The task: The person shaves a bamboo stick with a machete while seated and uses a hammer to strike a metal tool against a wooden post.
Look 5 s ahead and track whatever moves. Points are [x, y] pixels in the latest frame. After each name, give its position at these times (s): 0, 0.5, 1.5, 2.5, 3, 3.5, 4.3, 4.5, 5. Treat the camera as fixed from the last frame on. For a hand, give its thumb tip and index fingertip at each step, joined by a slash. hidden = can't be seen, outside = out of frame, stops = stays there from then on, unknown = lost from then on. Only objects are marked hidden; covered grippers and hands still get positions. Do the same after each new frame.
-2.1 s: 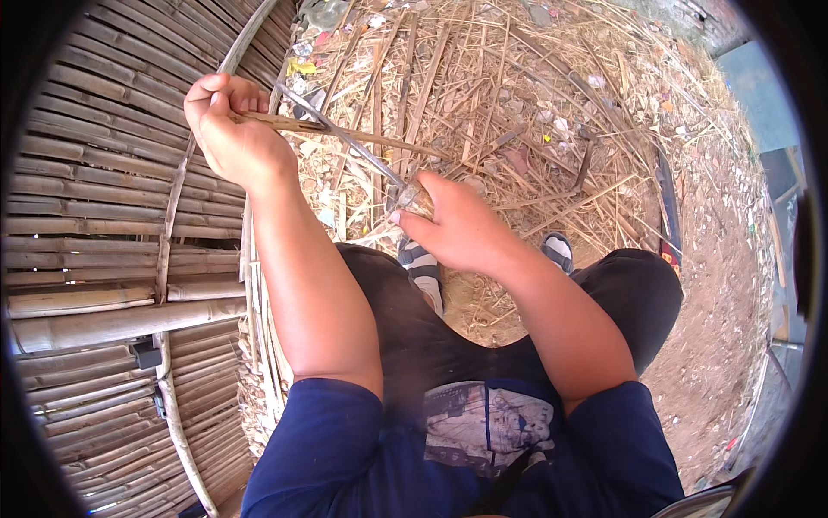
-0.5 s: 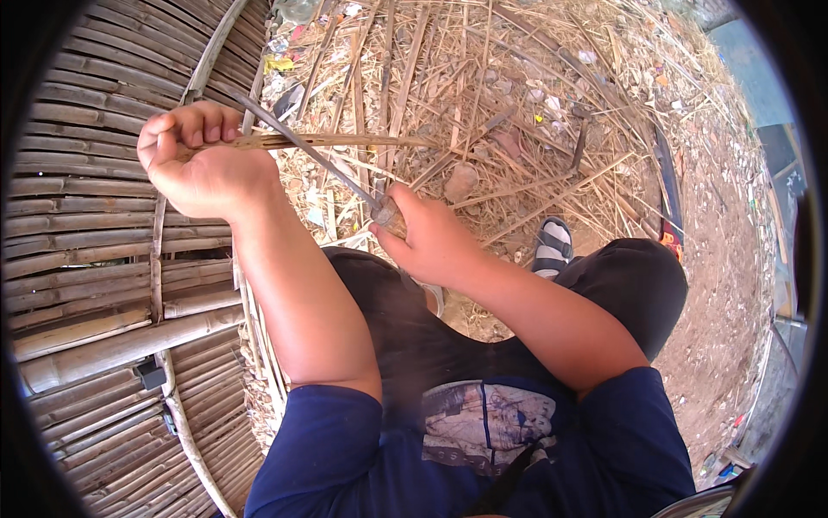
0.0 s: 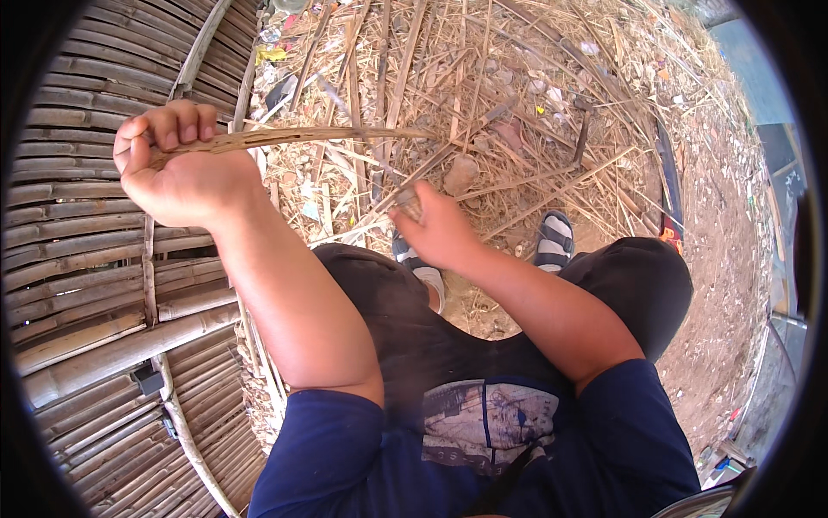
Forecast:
machete: [365, 140] [413, 151] [318, 172] [415, 153] [387, 149] [355, 128] [485, 24] [595, 47] [648, 104]
tapered bamboo strip: [291, 135] [290, 151] [282, 160] [281, 144] [280, 150] [274, 147] [239, 158] [224, 223] [255, 317]
left hand: [141, 142]/[141, 132] [131, 173]/[132, 166] [129, 200]/[129, 194] [121, 149]/[127, 140] [110, 147]/[136, 136] [110, 138]/[140, 131] unknown
right hand: [395, 215]/[410, 200] [419, 204]/[433, 196] [365, 220]/[371, 201] [414, 196]/[425, 187] [398, 195]/[404, 179] [376, 188]/[385, 175] [489, 101]/[498, 91] [607, 117]/[611, 107] [645, 153]/[652, 158]

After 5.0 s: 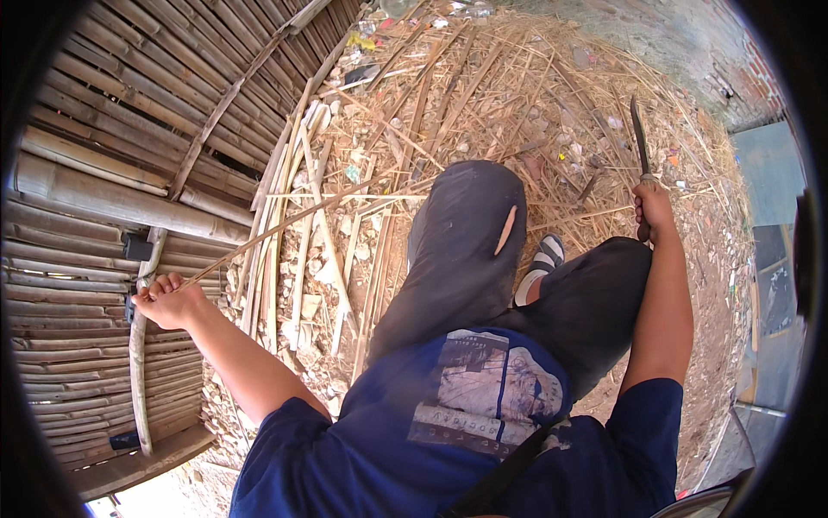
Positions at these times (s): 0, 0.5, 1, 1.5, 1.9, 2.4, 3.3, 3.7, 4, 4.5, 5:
machete: [642, 150] [607, 112] [621, 143] [626, 182] [629, 185] [648, 207] [643, 208] [641, 208] [636, 213] [618, 205] [608, 198]
tapered bamboo strip: [278, 228] [264, 220] stops
pale bamboo strip: [323, 231] [323, 231] [325, 209] [327, 213] [315, 214] [291, 206] stops
flat bamboo slat: [354, 240] [354, 240] [354, 240] [354, 240] [354, 240] [355, 240] [360, 234] [354, 214] stops
long thin bamboo sliver: [375, 197] [375, 197] [375, 197] [375, 197] [375, 197] [375, 197] [375, 197] [375, 197] [383, 198] [390, 167] [399, 171]
thick brown bamboo slat: hidden hidden hidden hidden hidden [401, 177] [401, 177] [401, 177] [401, 177] [401, 177] [431, 144]
left hand: [132, 298]/[146, 292] [207, 317]/[216, 318] [353, 301]/[332, 299] [336, 307]/[326, 309] [300, 303]/[294, 303] [370, 316]/[354, 308] [357, 313]/[346, 309] [396, 251]/[390, 245] [402, 217]/[395, 214] [398, 197]/[391, 196] [397, 198]/[380, 191]
right hand: [634, 186]/[639, 191] [605, 150]/[611, 156] [634, 194]/[639, 193] [648, 235]/[653, 230] [650, 238]/[656, 232] [665, 262]/[671, 257] [661, 259]/[667, 253] [658, 260]/[665, 254] [654, 264]/[661, 260] [642, 252]/[646, 247] [633, 243]/[636, 239]

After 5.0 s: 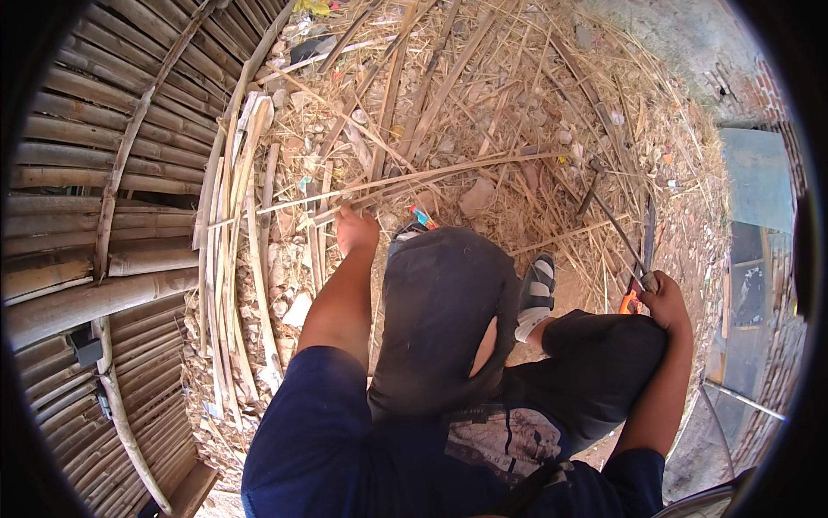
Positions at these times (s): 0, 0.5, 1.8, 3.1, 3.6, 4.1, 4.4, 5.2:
machete: [622, 237] [622, 240] [613, 216] [647, 245] [701, 196] [725, 140] [710, 122] [639, 59]
long thin bamboo sliver: [369, 185] [375, 185] [349, 1] [620, 320] stops
thick brown bamboo slat: [424, 179] [441, 172] [438, 121] [596, 68] [677, 188] [714, 250] [777, 367] hidden
left hand: [368, 214]/[345, 205] [370, 208]/[339, 201] [241, 148]/[194, 142] unknown
right hand: [643, 294]/[646, 288] [641, 295]/[646, 287] [634, 279]/[640, 265] [649, 298]/[654, 281] [673, 276]/[672, 263] [680, 273]/[669, 245] [668, 240]/[654, 206] [638, 233]/[680, 155]

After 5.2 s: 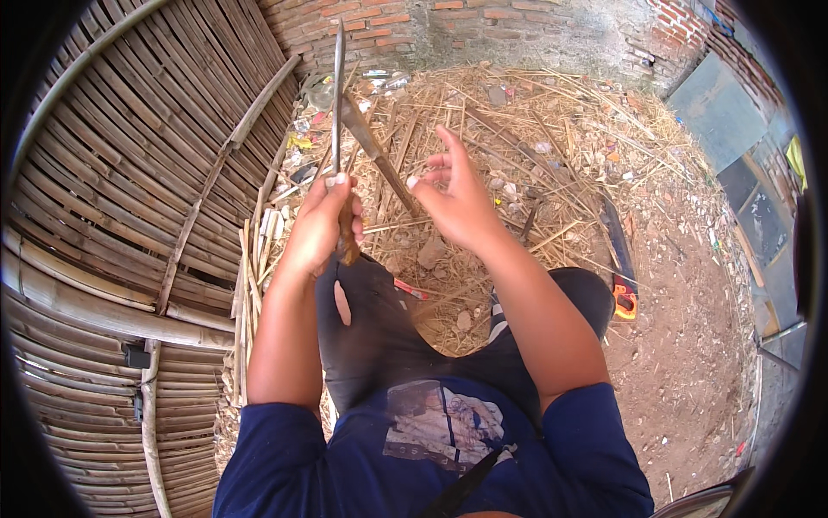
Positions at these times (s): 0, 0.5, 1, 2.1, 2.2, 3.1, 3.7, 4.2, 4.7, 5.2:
machete: [338, 123] [330, 132] [322, 129] [275, 137] [269, 130] [292, 149] [327, 107] [338, 108] [351, 113] [351, 112]
hammer: [530, 219] [530, 219] [530, 219] [530, 219] [530, 219] [530, 227] [575, 156] [460, 21] [467, 27] [457, 56]
thick brown bamboo slat: [380, 158] [358, 141] [352, 138] [379, 167] [375, 167] [374, 161] [379, 141] [374, 156] stops
left hand: [343, 173]/[357, 184] [308, 198]/[329, 215] [301, 192]/[322, 212] [257, 194]/[278, 206] [255, 195]/[275, 207] [279, 209]/[297, 232] [305, 154]/[319, 178] [327, 146]/[338, 171] [340, 146]/[352, 174] [341, 150]/[354, 177]
right hand: [410, 185]/[440, 132] [357, 150]/[365, 130] [353, 147]/[361, 136] [556, 299]/[561, 299] [542, 288]/[545, 289] [523, 246]/[521, 247] [581, 186]/[582, 199] [482, 74]/[492, 74] [480, 89]/[501, 95] [472, 115]/[490, 113]

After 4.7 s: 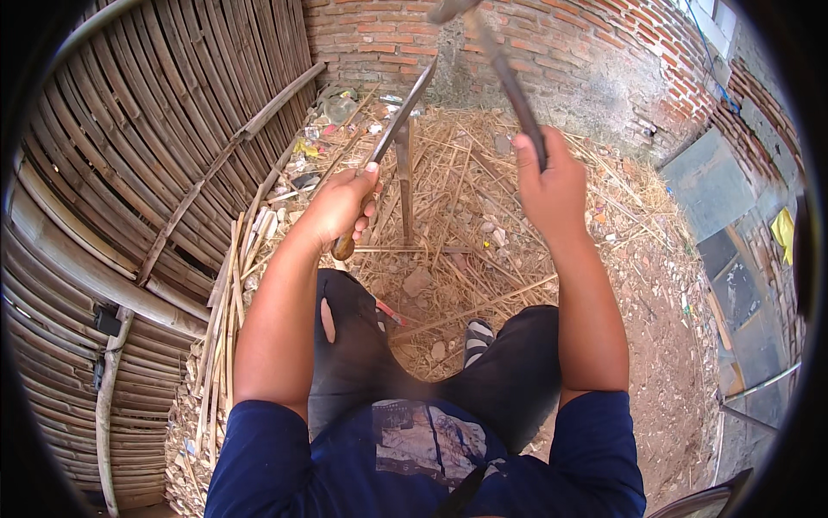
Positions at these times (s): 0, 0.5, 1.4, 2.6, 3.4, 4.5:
machete: [389, 136] [389, 135] [377, 141] [389, 152] [380, 147] [406, 146]
hammer: [511, 85] [495, 108] [563, 113] [497, 118] [453, 162] [489, 132]
thick brown bamboo slat: [406, 185] [402, 182] [404, 186] [409, 195] [407, 193] [423, 194]
left hand: [374, 163]/[376, 192] [374, 167]/[376, 195] [378, 192]/[357, 200] [387, 207]/[358, 222] [382, 204]/[361, 209] [397, 198]/[368, 199]
right hand: [513, 144]/[526, 151] [499, 163]/[512, 164] [557, 161]/[536, 173] [498, 187]/[510, 185] [474, 200]/[486, 206] [507, 182]/[510, 145]

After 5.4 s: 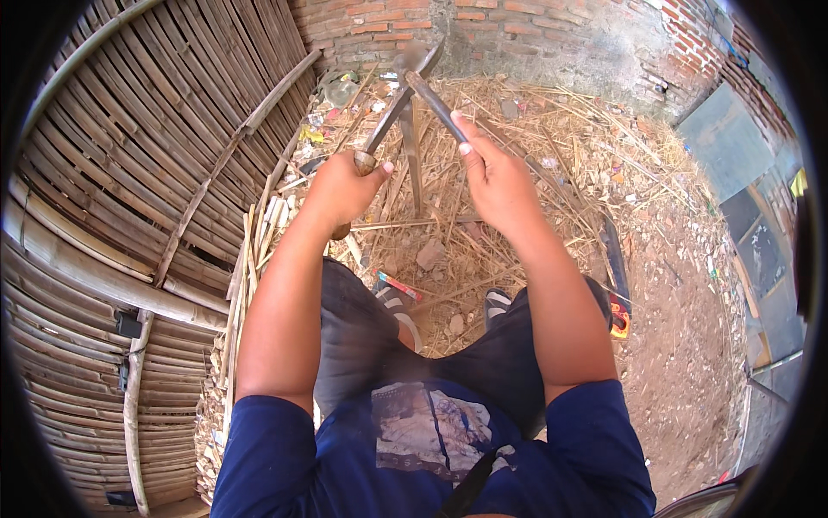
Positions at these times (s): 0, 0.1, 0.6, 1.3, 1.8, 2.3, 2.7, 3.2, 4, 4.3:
machete: [387, 123] [388, 120] [383, 119] [384, 125] [388, 129] [386, 128] [381, 130] [388, 140] stops
hammer: [439, 107] [441, 109] [439, 97] [458, 88] [442, 100] [455, 93] [448, 107] [431, 124] [470, 94] [442, 120]
left hand: [391, 169]/[362, 178] [392, 169]/[363, 178] [387, 167]/[358, 177] [388, 173]/[360, 187] [390, 179]/[362, 187] [388, 177]/[360, 186] [386, 177]/[358, 189] [390, 184]/[362, 193] stops
right hand: [470, 148]/[462, 115] [467, 147]/[462, 114] [467, 144]/[461, 107] [482, 140]/[478, 101] [471, 146]/[464, 114] [478, 139]/[475, 107] [471, 146]/[467, 114] [456, 160]/[449, 134] [483, 136]/[487, 101] [459, 156]/[457, 126]

